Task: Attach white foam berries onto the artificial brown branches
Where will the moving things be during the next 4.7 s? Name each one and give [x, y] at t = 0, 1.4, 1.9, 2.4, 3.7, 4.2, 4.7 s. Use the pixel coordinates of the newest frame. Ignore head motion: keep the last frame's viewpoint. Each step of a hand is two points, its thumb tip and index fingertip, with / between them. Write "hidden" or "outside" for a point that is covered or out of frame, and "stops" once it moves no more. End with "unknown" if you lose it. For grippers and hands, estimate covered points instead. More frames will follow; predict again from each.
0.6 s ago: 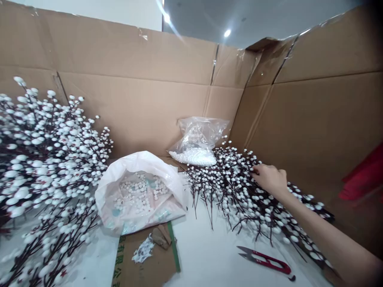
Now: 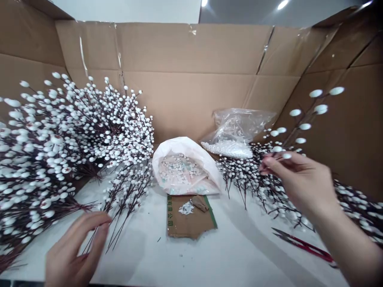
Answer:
brown branch with white berries: [293, 134] [185, 177] [183, 179] [184, 178] [191, 183] stops
small cardboard glue applicator: [199, 205] [198, 200] [196, 196] hidden [201, 199] stops
right hand: [264, 160]/[266, 161] [201, 207]/[197, 199] [198, 202]/[193, 194] unknown

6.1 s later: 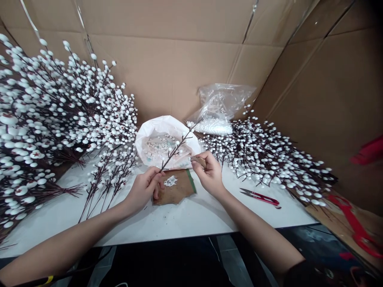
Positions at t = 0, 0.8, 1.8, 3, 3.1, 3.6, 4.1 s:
brown branch with white berries: [172, 155] [180, 159] [184, 166] [176, 157] [176, 157] [181, 159] [182, 159]
small cardboard glue applicator: [198, 160] [197, 161] [198, 163] [206, 148] [206, 148] [203, 150] [204, 150]
left hand: [161, 174]/[164, 177] [164, 177]/[163, 183] [166, 181]/[165, 187] [162, 175]/[163, 183] [162, 176]/[163, 184] [164, 177]/[165, 186] [165, 178]/[165, 187]
right hand: [193, 162]/[196, 163] [194, 161]/[201, 162] [194, 164]/[202, 164] [208, 148]/[209, 150] [208, 148]/[209, 150] [203, 151]/[205, 152] [205, 151]/[205, 153]

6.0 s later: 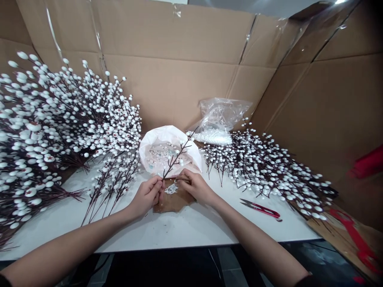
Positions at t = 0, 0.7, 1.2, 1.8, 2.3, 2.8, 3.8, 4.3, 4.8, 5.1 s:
brown branch with white berries: [173, 163] [169, 165] [168, 164] [168, 164] [168, 164] [171, 165] [185, 167] stops
small cardboard glue applicator: [181, 179] [170, 184] [176, 183] [174, 183] [173, 179] [194, 161] [214, 151] [216, 152] stops
right hand: [180, 179]/[185, 182] [175, 187]/[176, 190] [177, 187]/[174, 189] [176, 187]/[174, 190] [173, 179]/[176, 182] [191, 162]/[193, 163] [215, 150]/[215, 153] [218, 150]/[221, 155] stops

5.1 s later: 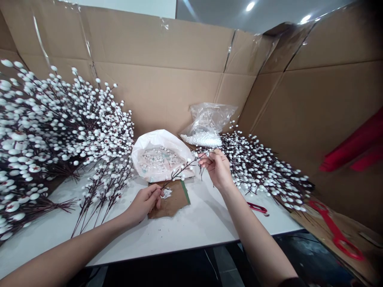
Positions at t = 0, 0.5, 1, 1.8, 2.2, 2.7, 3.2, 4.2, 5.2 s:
brown branch with white berries: [180, 170] [180, 170] [179, 170] [180, 171] [180, 171] [172, 171] [161, 165] [171, 170] [183, 175]
small cardboard glue applicator: [208, 154] [207, 154] [206, 155] [209, 155] [211, 155] [201, 157] [178, 184] [201, 156] [217, 159]
left hand: [161, 188]/[162, 197] [161, 188]/[162, 197] [161, 187]/[162, 197] [161, 188]/[163, 197] [162, 188]/[163, 197] [159, 186]/[162, 195] [155, 181]/[154, 192] [158, 187]/[157, 198] [162, 191]/[160, 203]
right hand: [208, 154]/[212, 157] [207, 154]/[211, 156] [206, 154]/[209, 156] [208, 154]/[215, 157] [209, 153]/[214, 157] [198, 157]/[200, 161] [176, 190]/[177, 184] [204, 158]/[204, 161] [219, 160]/[219, 160]

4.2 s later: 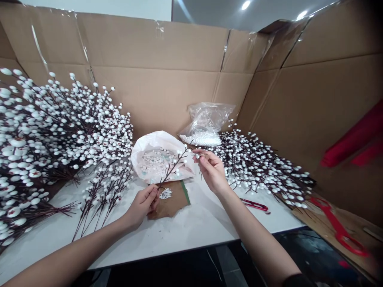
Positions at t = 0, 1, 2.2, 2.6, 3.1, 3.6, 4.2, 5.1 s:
brown branch with white berries: [170, 171] [182, 175] [182, 176] [182, 177] [182, 178] [182, 179] [170, 169] [167, 156]
small cardboard glue applicator: [199, 156] [214, 159] [215, 159] [215, 159] [216, 162] [216, 163] [202, 163] hidden
left hand: [157, 188]/[156, 200] [161, 192]/[159, 204] [161, 192]/[159, 204] [161, 192]/[159, 204] [161, 193]/[159, 204] [161, 193]/[159, 205] [157, 187]/[157, 199] [158, 177]/[158, 189]
right hand: [201, 158]/[201, 161] [216, 159]/[216, 160] [216, 160]/[218, 162] [216, 160]/[218, 161] [216, 162]/[218, 163] [216, 163]/[217, 163] [200, 158]/[201, 160] [173, 179]/[167, 177]

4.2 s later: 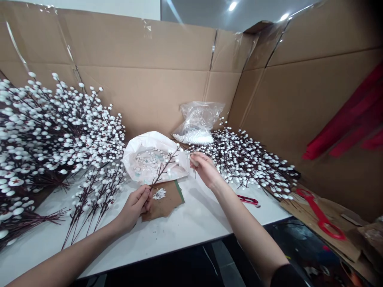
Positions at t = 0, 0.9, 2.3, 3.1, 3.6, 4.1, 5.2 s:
brown branch with white berries: [162, 169] [158, 156] [182, 139] [156, 159] [156, 164] [156, 167] [150, 177]
small cardboard glue applicator: [194, 161] hidden [173, 188] hidden hidden hidden hidden
left hand: [150, 188]/[150, 200] [150, 178]/[150, 190] unknown
right hand: [191, 156]/[192, 158] [165, 179]/[159, 178] [183, 162]/[184, 168] [163, 180]/[165, 192] [163, 183]/[165, 195] [162, 185]/[164, 196] [162, 183]/[162, 192]

